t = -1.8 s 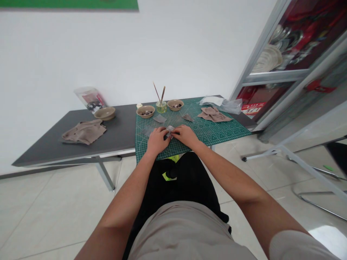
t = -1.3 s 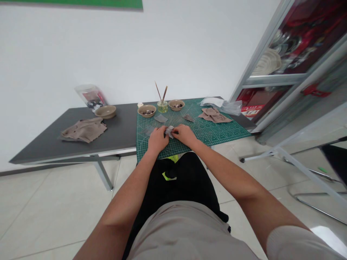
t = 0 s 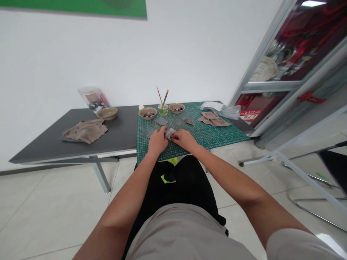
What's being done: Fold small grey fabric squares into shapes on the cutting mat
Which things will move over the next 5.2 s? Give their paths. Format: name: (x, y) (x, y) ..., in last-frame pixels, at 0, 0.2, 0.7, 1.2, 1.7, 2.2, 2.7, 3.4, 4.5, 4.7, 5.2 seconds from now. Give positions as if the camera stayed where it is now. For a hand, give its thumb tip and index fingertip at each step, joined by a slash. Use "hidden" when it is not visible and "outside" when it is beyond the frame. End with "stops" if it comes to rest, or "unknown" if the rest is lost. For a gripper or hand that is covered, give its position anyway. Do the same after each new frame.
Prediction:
small grey-brown fabric square: (170, 134) (168, 134) (170, 133) (171, 135) (171, 132) (183, 120) (184, 113) (179, 120) stops
small grey fabric square: (162, 121) (162, 121) (162, 121) (162, 121) (162, 121) (162, 121) (162, 121) (162, 121) (160, 120) (160, 123) (167, 126)
small dark bead: hidden hidden hidden hidden (165, 133) (162, 133) (161, 134) (160, 133) (153, 132) (155, 131) (161, 132)
left hand: (164, 137)/(167, 128) (162, 136)/(166, 129) (163, 135)/(167, 131) (167, 135)/(169, 132) (167, 134)/(166, 132) (165, 132)/(164, 131) (165, 134)/(164, 133) (161, 134)/(162, 132) (154, 133)/(154, 131) (156, 133)/(157, 131) (161, 133)/(165, 130)
right hand: (170, 138)/(170, 138) (171, 136)/(171, 137) (172, 136)/(173, 138) (170, 136)/(170, 131) (169, 138)/(171, 127) (177, 126)/(180, 124) (180, 118)/(182, 115) (164, 126)/(164, 119) (163, 125)/(163, 125) (164, 125)/(165, 125) (168, 128)/(169, 129)

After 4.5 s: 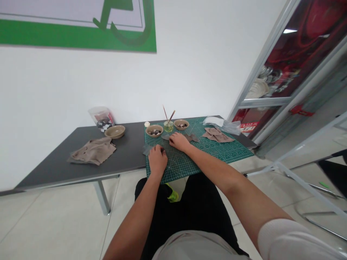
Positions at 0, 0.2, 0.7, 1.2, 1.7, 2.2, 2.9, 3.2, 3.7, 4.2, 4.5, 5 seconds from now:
small grey fabric square: (167, 137) (168, 141) (176, 144) (177, 143) (177, 145) (178, 148) stops
small dark bead: (163, 150) (164, 150) (170, 150) (167, 151) (167, 150) (171, 149) hidden hidden hidden hidden hidden hidden
left hand: (163, 152)/(163, 150) (166, 151)/(167, 150) (170, 151)/(173, 148) (169, 153)/(170, 151) (170, 151)/(171, 150) (174, 151)/(174, 151) (173, 151)/(174, 153) (173, 152)/(174, 154) (174, 151)/(173, 151) stops
right hand: (170, 142)/(171, 142) (173, 143)/(173, 143) (176, 146)/(177, 146) (177, 146)/(178, 147) (177, 146)/(178, 147) (176, 147)/(177, 143) (175, 147)/(174, 149) (175, 148)/(176, 149) (175, 147)/(178, 147) (176, 147)/(175, 147) (175, 148)/(176, 149) (175, 148)/(176, 150)

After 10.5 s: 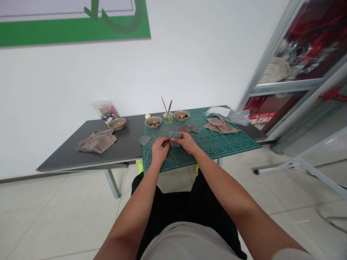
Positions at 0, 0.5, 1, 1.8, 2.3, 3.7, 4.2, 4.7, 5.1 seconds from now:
small grey fabric square: (175, 138) (174, 140) (175, 141) (175, 141) (175, 142) (170, 145) (171, 144) stops

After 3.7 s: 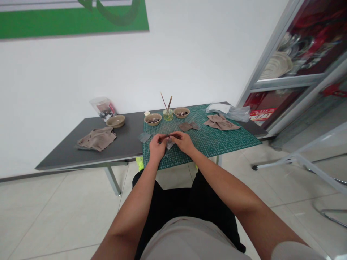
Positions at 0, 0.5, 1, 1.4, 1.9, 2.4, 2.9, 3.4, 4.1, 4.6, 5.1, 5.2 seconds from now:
left hand: (167, 138)/(166, 138) (169, 139)/(169, 141) (171, 140)/(170, 142) (172, 140)/(172, 141) (171, 145)/(170, 142) (167, 145)/(169, 142) (164, 145)/(166, 138) (168, 145)/(167, 143) (168, 145)/(167, 143) (167, 145)/(167, 141) (165, 141)/(166, 139) (164, 140)/(165, 140)
right hand: (170, 138)/(169, 137) (172, 139)/(171, 135) (173, 139)/(170, 135) (175, 139)/(171, 135) (174, 144)/(172, 143) (173, 142)/(171, 142) (171, 143)/(169, 143) (173, 143)/(171, 143) (171, 143)/(170, 144) (171, 143)/(169, 144) (168, 141)/(165, 140) (167, 142)/(165, 139)

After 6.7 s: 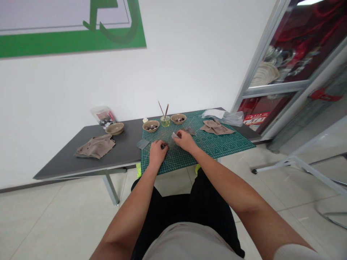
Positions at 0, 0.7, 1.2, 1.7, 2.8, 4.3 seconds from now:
small grey fabric square: (175, 136) (167, 140) (165, 142) (167, 142) (166, 143) (170, 140)
right hand: (174, 138)/(176, 138) (165, 142)/(168, 138) (163, 143)/(166, 142) (164, 141)/(168, 142) (165, 143)/(167, 143) (168, 140)/(173, 137)

